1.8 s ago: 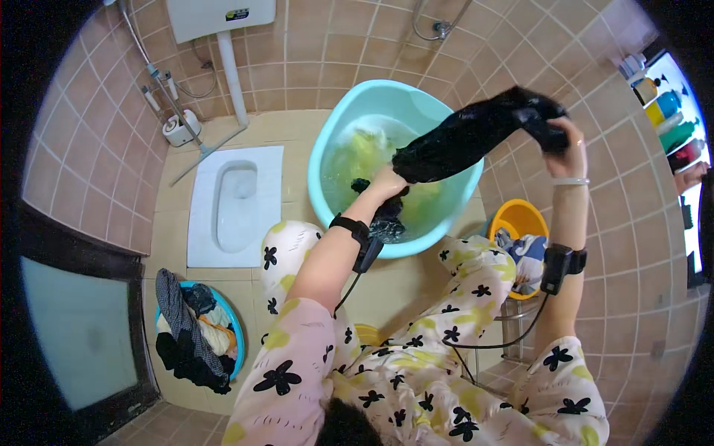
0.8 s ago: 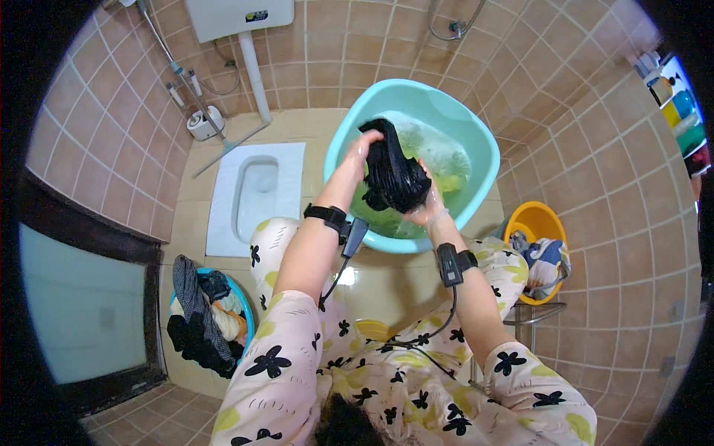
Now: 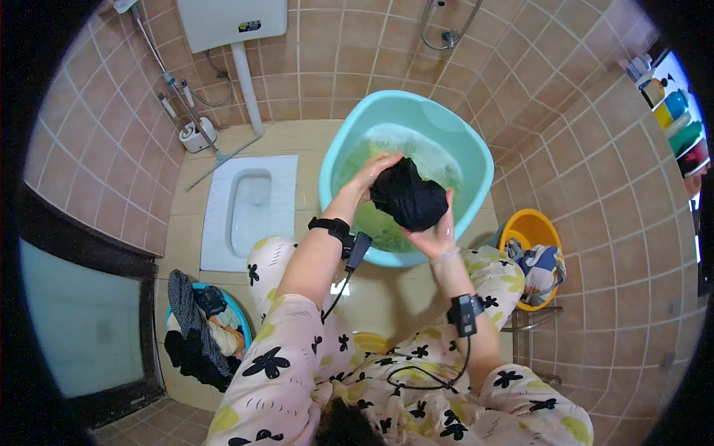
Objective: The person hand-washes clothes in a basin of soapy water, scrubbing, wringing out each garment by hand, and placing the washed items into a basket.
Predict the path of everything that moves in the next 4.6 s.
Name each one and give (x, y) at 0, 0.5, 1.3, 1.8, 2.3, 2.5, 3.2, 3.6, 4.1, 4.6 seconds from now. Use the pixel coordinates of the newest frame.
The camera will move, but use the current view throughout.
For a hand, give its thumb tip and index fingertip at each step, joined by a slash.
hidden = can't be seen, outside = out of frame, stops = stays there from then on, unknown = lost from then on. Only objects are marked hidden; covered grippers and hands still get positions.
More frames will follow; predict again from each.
black garment: (408, 196) (393, 218) (406, 202) (134, 302) (186, 347) (191, 350) stops
yellow shirt: (385, 201) (385, 201) (385, 201) (385, 201) (385, 201) (385, 201) (381, 172) (382, 180) (423, 168) (448, 113)
left hand: (391, 145)/(404, 155) (398, 185)/(396, 186) (396, 154)/(391, 153) (114, 309)/(124, 323) (200, 345)/(189, 348) (213, 302)/(191, 286) (388, 203)/(389, 206) (378, 217)/(382, 221) (385, 224)/(371, 240) (414, 158)/(423, 165)
right hand: (445, 191)/(419, 184) (392, 243)/(405, 226) (416, 220)/(417, 200) (438, 213)/(434, 209) (430, 230)/(427, 227) (434, 223)/(434, 217) (391, 211)/(376, 195) (406, 224)/(394, 218) (456, 209)/(435, 200) (412, 135)/(423, 148)

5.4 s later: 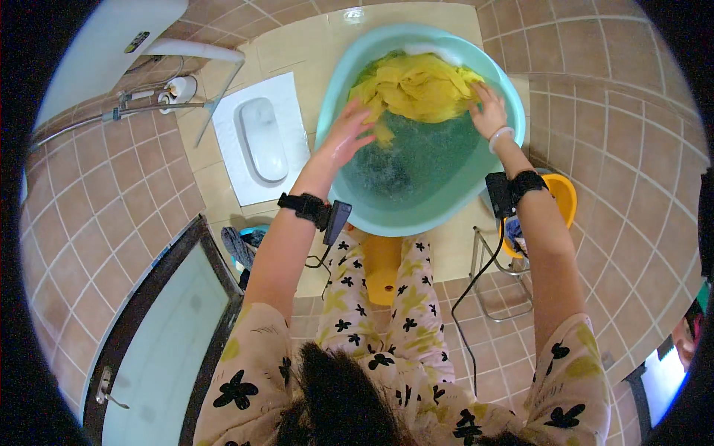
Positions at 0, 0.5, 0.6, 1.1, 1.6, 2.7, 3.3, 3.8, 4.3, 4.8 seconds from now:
yellow shirt: (418, 89) (421, 121) stops
small dark green cloth: (385, 169) (385, 169) (385, 169) (363, 179) (387, 171) (382, 174) (415, 195) (413, 200) (402, 169) (357, 148)
left hand: (367, 114)/(360, 105) (344, 175)/(340, 173) (355, 173)/(352, 171) (362, 159)/(359, 159) (364, 169)/(369, 173) (361, 170)/(358, 174) (403, 217)/(405, 197) (414, 182)/(410, 161) (426, 157)/(422, 155) (367, 144)/(364, 152)
right hand: (470, 101)/(474, 88) (401, 184)/(402, 177) (398, 193)/(398, 187) (358, 208)/(356, 207) (404, 157)/(412, 164) (403, 161)/(411, 155) (431, 183)/(415, 189) (428, 174)/(390, 184) (386, 194)/(382, 183) (369, 175)/(375, 167)

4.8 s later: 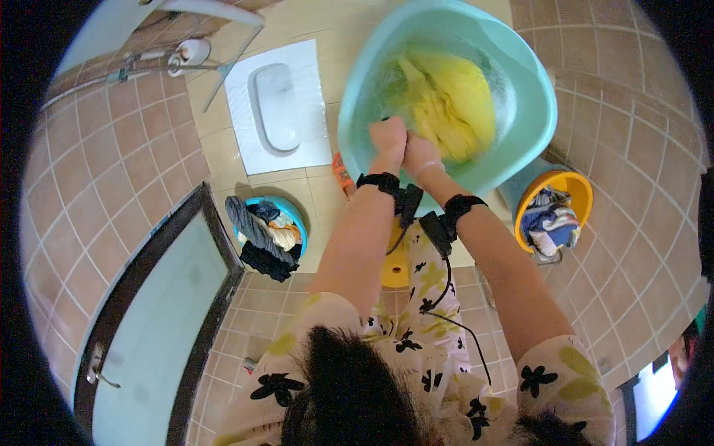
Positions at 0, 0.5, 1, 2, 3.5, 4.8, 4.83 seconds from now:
yellow shirt: (448, 106) (455, 103) (485, 111) (422, 128) (482, 134) (511, 170) (535, 190)
small dark green cloth: (388, 120) (303, 238) (255, 265) (274, 223) hidden hidden hidden
left hand: (397, 118)/(393, 126) (285, 220)/(280, 230) (278, 245)/(260, 246) (290, 226)/(286, 226) (395, 144)/(396, 129) (429, 166)/(418, 169) (443, 182)/(427, 186)
right hand: (397, 150)/(403, 142) (425, 149)/(438, 119) (485, 100)/(497, 74) (413, 168)/(418, 149) (507, 196)/(515, 177) (551, 204)/(553, 203) (571, 223)/(573, 222)

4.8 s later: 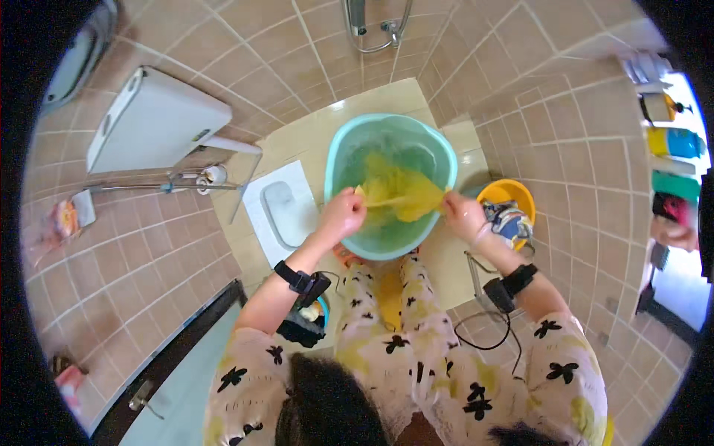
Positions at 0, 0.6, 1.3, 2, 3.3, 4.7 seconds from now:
yellow shirt: (402, 193) (555, 232) (379, 163) (386, 194) (390, 158) (492, 179)
left hand: (357, 208)/(351, 212) (340, 97)/(289, 145) (364, 197)/(365, 184) (368, 229)/(365, 227) (376, 172)/(377, 165) (412, 133)/(402, 148)
right hand: (445, 199)/(448, 199) (688, 150)/(682, 135) (407, 193)/(403, 179) (416, 218)/(410, 215) (416, 160)/(414, 154) (553, 167)/(530, 174)

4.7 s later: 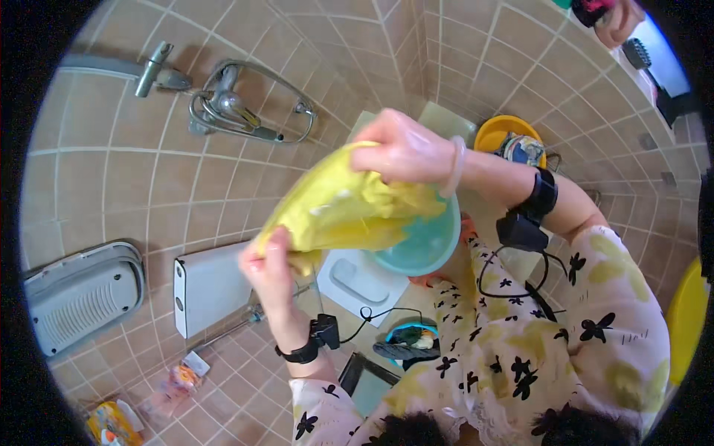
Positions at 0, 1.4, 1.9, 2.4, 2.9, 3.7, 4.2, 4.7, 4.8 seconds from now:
yellow shirt: (346, 206) (410, 209) (424, 202) (403, 185) (421, 184) (432, 207) (395, 210) (421, 195) (421, 174)
left hand: (289, 228)/(299, 232) (398, 286)/(398, 284) (384, 312)/(383, 311) (399, 310)/(398, 311) (424, 325)/(423, 326) (387, 316)/(388, 317) (402, 322)/(399, 322) (430, 328)/(429, 329) (433, 326)/(432, 326)
right hand: (367, 165)/(375, 174) (438, 230)/(440, 228) (469, 152)/(462, 127) (423, 153)/(419, 150) (433, 205)/(431, 204) (472, 143)/(439, 111) (422, 169)/(416, 162) (428, 213)/(426, 209) (428, 210)/(428, 205)

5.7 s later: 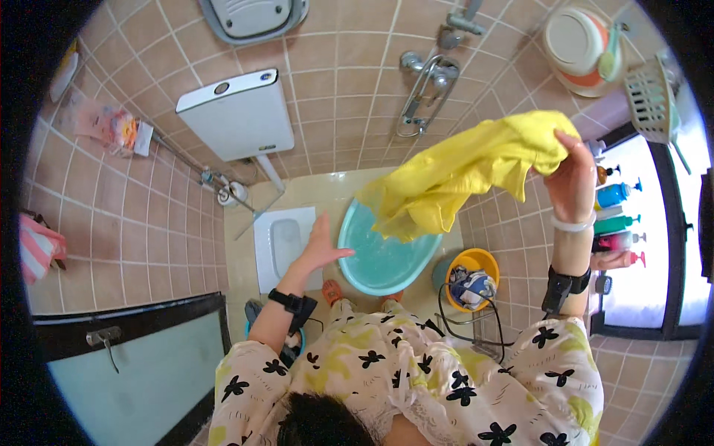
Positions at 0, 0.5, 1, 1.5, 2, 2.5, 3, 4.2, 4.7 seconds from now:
yellow shirt: (463, 173) (517, 164) (498, 207) (449, 182) (450, 184) (454, 203) (425, 197) (437, 202) (418, 222)
left hand: (351, 253)/(328, 217) (432, 186)/(401, 153) (438, 160)/(427, 135) (449, 154)/(443, 141) (450, 152)/(445, 139) (474, 195)/(475, 181) (385, 171)/(384, 173) (418, 169)/(429, 180) (438, 202)/(433, 207)
right hand: (561, 134)/(543, 123) (634, 185)/(620, 163) (558, 258)/(552, 248) (496, 267)/(482, 270) (501, 269)/(487, 274) (467, 214)/(441, 196) (456, 208)/(443, 191) (448, 217)/(437, 206) (426, 250)/(415, 235)

